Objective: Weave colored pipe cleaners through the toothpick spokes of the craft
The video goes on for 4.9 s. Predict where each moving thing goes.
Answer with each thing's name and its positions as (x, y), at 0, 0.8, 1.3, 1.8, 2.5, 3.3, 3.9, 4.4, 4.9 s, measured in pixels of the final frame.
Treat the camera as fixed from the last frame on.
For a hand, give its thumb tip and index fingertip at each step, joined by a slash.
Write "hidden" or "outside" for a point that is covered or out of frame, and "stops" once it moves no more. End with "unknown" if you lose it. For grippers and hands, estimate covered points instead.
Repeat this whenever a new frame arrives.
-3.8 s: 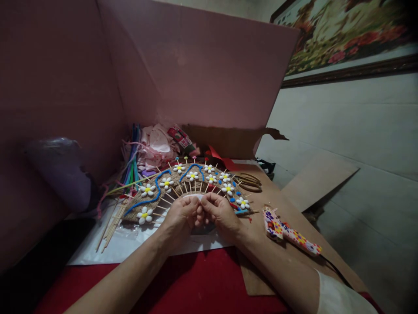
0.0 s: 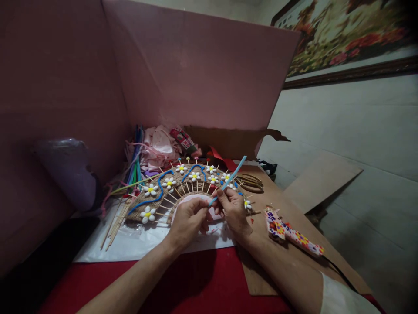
light blue pipe cleaner: (229, 181) (228, 181) (228, 176) (220, 174) (179, 165) (128, 153) (135, 152) stops
pink pipe cleaner: (106, 196) (106, 196) (106, 196) (106, 196) (106, 196) (106, 196) hidden hidden (102, 131)
left hand: (211, 209)/(213, 213) (210, 204)/(208, 212) (211, 206)/(210, 214) (203, 201)/(204, 206) unknown
right hand: (217, 188)/(215, 196) (216, 190)/(215, 197) (215, 191)/(216, 200) (215, 192)/(211, 196) (208, 203)/(203, 207) (204, 209)/(202, 217) (202, 213)/(201, 221) (201, 215)/(200, 223) (200, 217)/(200, 226)

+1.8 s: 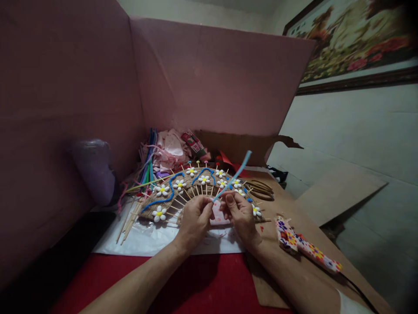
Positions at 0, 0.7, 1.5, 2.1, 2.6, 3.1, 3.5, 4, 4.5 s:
light blue pipe cleaner: (233, 178) (197, 167) (150, 153) (158, 154) stops
pink pipe cleaner: (123, 194) (123, 194) (123, 194) hidden hidden (126, 133) (150, 153) (170, 141) (257, 184)
right hand: (226, 195)/(221, 199) (219, 205)/(213, 210) (215, 211)/(212, 220) (213, 215)/(211, 224) (211, 217)/(210, 225) (210, 219)/(210, 228) (209, 219)/(209, 227) (210, 218)/(208, 225) (225, 195)/(225, 201)

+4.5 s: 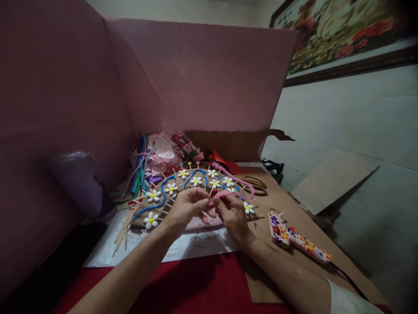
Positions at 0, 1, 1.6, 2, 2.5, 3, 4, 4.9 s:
pink pipe cleaner: (243, 185) (245, 197) (242, 211) (243, 205) (248, 213) (250, 221) (248, 251) (243, 203)
left hand: (214, 200)/(211, 201) (203, 202)/(202, 208) (210, 210)/(201, 217) (207, 207)/(207, 213) (208, 211)/(213, 215) (205, 215)/(207, 217) (206, 207)/(203, 217) (207, 209)/(203, 219)
right hand: (214, 198)/(215, 204) (207, 207)/(206, 211) (212, 212)/(208, 215) (213, 207)/(210, 209) (213, 212)/(209, 210) (212, 213)/(209, 214) (210, 214)/(204, 214) (204, 210)/(207, 209)

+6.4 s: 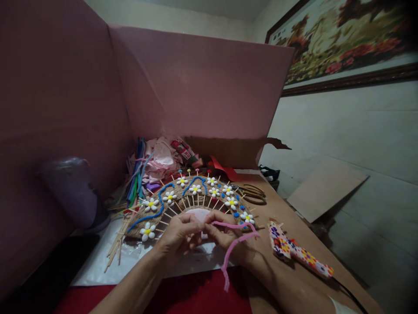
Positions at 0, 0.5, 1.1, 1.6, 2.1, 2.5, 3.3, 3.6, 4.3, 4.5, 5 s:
pink pipe cleaner: (251, 234) (255, 234) (235, 274) (255, 240) (255, 232) (249, 255) (258, 222) (249, 263) (254, 223) (251, 224) (248, 255)
left hand: (208, 223)/(198, 231) (208, 223)/(208, 229) (201, 225)/(198, 236) (207, 218)/(206, 228) (205, 218)/(201, 229) (205, 217)/(202, 227) (207, 218)/(205, 229) (204, 216)/(202, 231) (207, 224)/(204, 233) (209, 225)/(205, 237) (206, 219)/(202, 232)
right hand: (202, 224)/(205, 229) (207, 223)/(207, 225) (205, 231)/(200, 232) (210, 218)/(208, 223) (209, 219)/(208, 224) (204, 227)/(203, 231) (209, 218)/(211, 225) (205, 230)/(203, 232) (208, 222)/(208, 227) (208, 225)/(207, 228) (208, 228)/(206, 229)

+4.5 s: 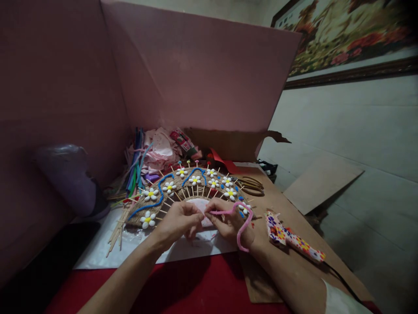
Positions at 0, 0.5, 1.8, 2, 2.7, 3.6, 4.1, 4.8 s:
pink pipe cleaner: (250, 212) (246, 241) (242, 207) (247, 197) (242, 208) (233, 202) (236, 211) (238, 209)
left hand: (208, 214)/(204, 225) (205, 207)/(201, 219) (204, 204)/(203, 213) (206, 205)/(207, 212) (205, 205)/(202, 215) (208, 209)/(204, 218) (204, 204)/(204, 211) (209, 209)/(205, 218)
right hand: (207, 213)/(206, 216) (207, 216)/(205, 217) (206, 213)/(204, 216) (211, 208)/(210, 214) (209, 209)/(205, 210) (211, 208)/(208, 207) (207, 215)/(204, 220) (211, 210)/(210, 213)

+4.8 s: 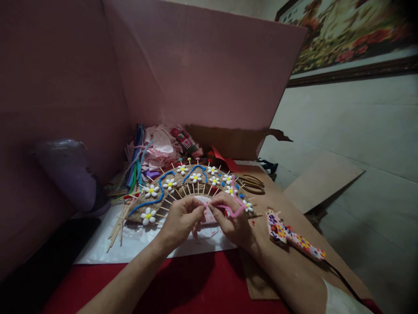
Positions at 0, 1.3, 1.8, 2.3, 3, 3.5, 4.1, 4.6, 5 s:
pink pipe cleaner: (239, 207) (238, 205) (227, 198) (208, 201) (205, 200) (206, 209) stops
left hand: (210, 206)/(205, 215) (209, 206)/(205, 214) (201, 197)/(201, 203) (206, 201)/(204, 207) (204, 200)/(200, 204) (209, 218)/(207, 221) (209, 208)/(203, 211) (207, 208)/(207, 208) (206, 212)/(207, 212)
right hand: (212, 207)/(210, 210) (211, 207)/(210, 209) (207, 213)/(205, 220) (215, 206)/(208, 201) (212, 208)/(207, 204) (211, 215)/(207, 218) (208, 215)/(203, 220) (207, 209)/(207, 216) (207, 210)/(209, 215)

